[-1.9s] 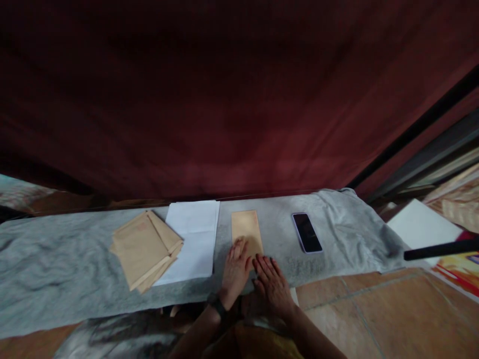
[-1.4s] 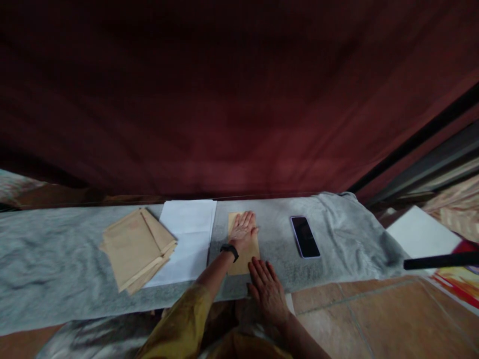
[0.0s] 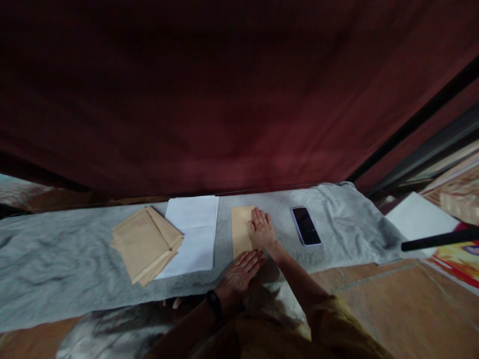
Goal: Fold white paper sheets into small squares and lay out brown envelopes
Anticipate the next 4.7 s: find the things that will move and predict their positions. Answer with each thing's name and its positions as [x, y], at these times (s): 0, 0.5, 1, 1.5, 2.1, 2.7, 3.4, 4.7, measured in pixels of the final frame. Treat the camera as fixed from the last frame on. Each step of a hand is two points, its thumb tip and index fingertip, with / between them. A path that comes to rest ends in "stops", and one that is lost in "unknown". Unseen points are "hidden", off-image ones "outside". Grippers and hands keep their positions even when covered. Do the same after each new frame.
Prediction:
left hand: [260, 281]/[266, 262] [261, 287]/[264, 265] [259, 262]/[261, 244] [260, 230]/[259, 216] [256, 274]/[259, 254] [257, 280]/[260, 261] [255, 273]/[257, 258] [244, 256]/[240, 262]
right hand: [251, 225]/[253, 212] [262, 269]/[258, 251] [264, 279]/[257, 261] [265, 275]/[258, 260] [267, 269]/[258, 257] [246, 225]/[247, 213] [267, 252]/[262, 243] [262, 265]/[256, 250]

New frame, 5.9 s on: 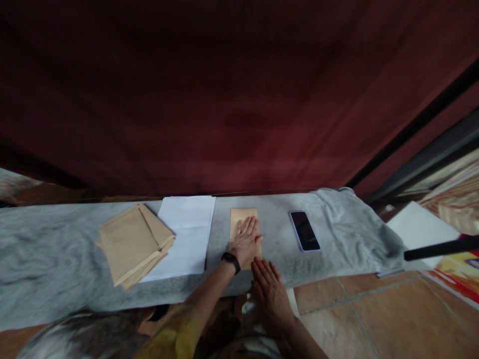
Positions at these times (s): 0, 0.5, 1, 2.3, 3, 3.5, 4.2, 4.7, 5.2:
left hand: [260, 237]/[259, 221] [257, 244]/[258, 229] [242, 263]/[243, 246] [235, 264]/[235, 246] [235, 264]/[234, 247] [235, 252]/[234, 242] [242, 257]/[234, 243] [237, 260]/[238, 246] [254, 230]/[253, 216]
right hand: [257, 284]/[252, 265] [258, 282]/[252, 265] [262, 279]/[260, 261] [249, 233]/[254, 220] [244, 270]/[250, 250] [243, 272]/[250, 250] [245, 263]/[241, 272] [249, 272]/[249, 253] [248, 274]/[249, 253]

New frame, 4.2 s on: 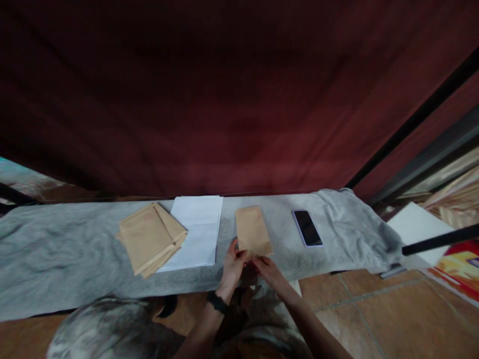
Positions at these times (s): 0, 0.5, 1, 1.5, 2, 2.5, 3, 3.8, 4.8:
left hand: [250, 251]/[242, 239] [245, 254]/[246, 241] [260, 228]/[259, 215] [261, 229]/[263, 219] [259, 242]/[263, 231] [256, 266]/[260, 249] [250, 281]/[255, 263] [247, 284]/[251, 265] [240, 281]/[252, 264]
right hand: [254, 255]/[249, 265] [256, 265]/[257, 247] [256, 266]/[256, 247] [256, 266]/[256, 247] [256, 266]/[256, 249] [262, 268]/[259, 250] [254, 280]/[254, 259] [250, 253]/[248, 238] [254, 239]/[259, 226]

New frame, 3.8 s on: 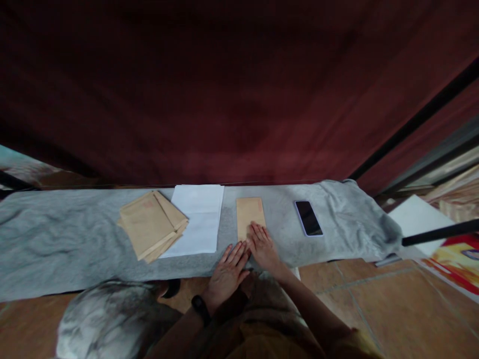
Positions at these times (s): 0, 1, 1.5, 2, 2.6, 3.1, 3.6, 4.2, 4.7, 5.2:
left hand: [247, 270]/[251, 252] [240, 268]/[252, 252] [243, 268]/[252, 252] [254, 255]/[253, 239] [247, 237]/[251, 238] [253, 256]/[253, 249] [257, 268]/[248, 245] [215, 242]/[204, 234] [193, 238]/[183, 229] [159, 242]/[144, 238]
right hand: [250, 241]/[249, 227] [255, 228]/[260, 215] [262, 249]/[263, 236] [269, 238]/[266, 235] [258, 248]/[252, 235] [255, 264]/[247, 249] [258, 266]/[252, 251] [255, 265]/[253, 247] [254, 267]/[253, 247] [254, 262]/[253, 244]

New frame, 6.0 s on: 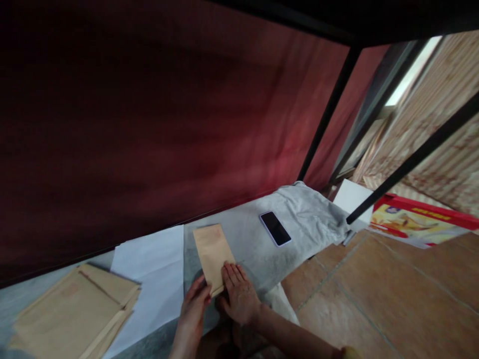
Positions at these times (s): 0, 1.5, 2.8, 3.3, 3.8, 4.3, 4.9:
brown envelope: [215, 257] [257, 238] [256, 240] stops
white paper sheet: [147, 282] [147, 282] [148, 283] [179, 280] [217, 264] stops
left hand: [212, 281]/[209, 275] [256, 264]/[256, 262] [174, 319]/[172, 307] [212, 305]/[219, 289] [226, 304]/[214, 283] [217, 304]/[207, 287] [197, 270]/[194, 257]
right hand: [219, 298]/[221, 269] [265, 257]/[260, 267] [260, 274]/[257, 256] [237, 273]/[233, 263] [246, 263]/[242, 252] [242, 266]/[237, 257] [224, 286]/[219, 269]

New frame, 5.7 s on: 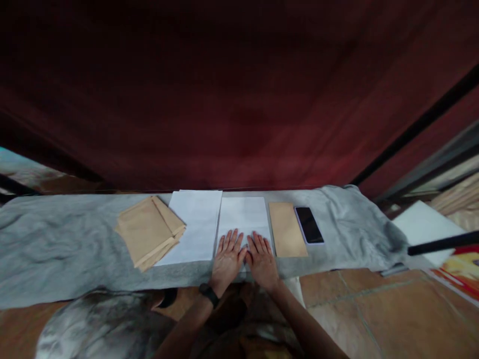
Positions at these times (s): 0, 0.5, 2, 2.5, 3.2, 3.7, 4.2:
right hand: [248, 253]/[248, 238] [286, 237]/[290, 223] [277, 232]/[288, 220] [260, 239]/[265, 223] [239, 230]/[242, 218] [252, 210]/[257, 201] [248, 223]/[252, 211]

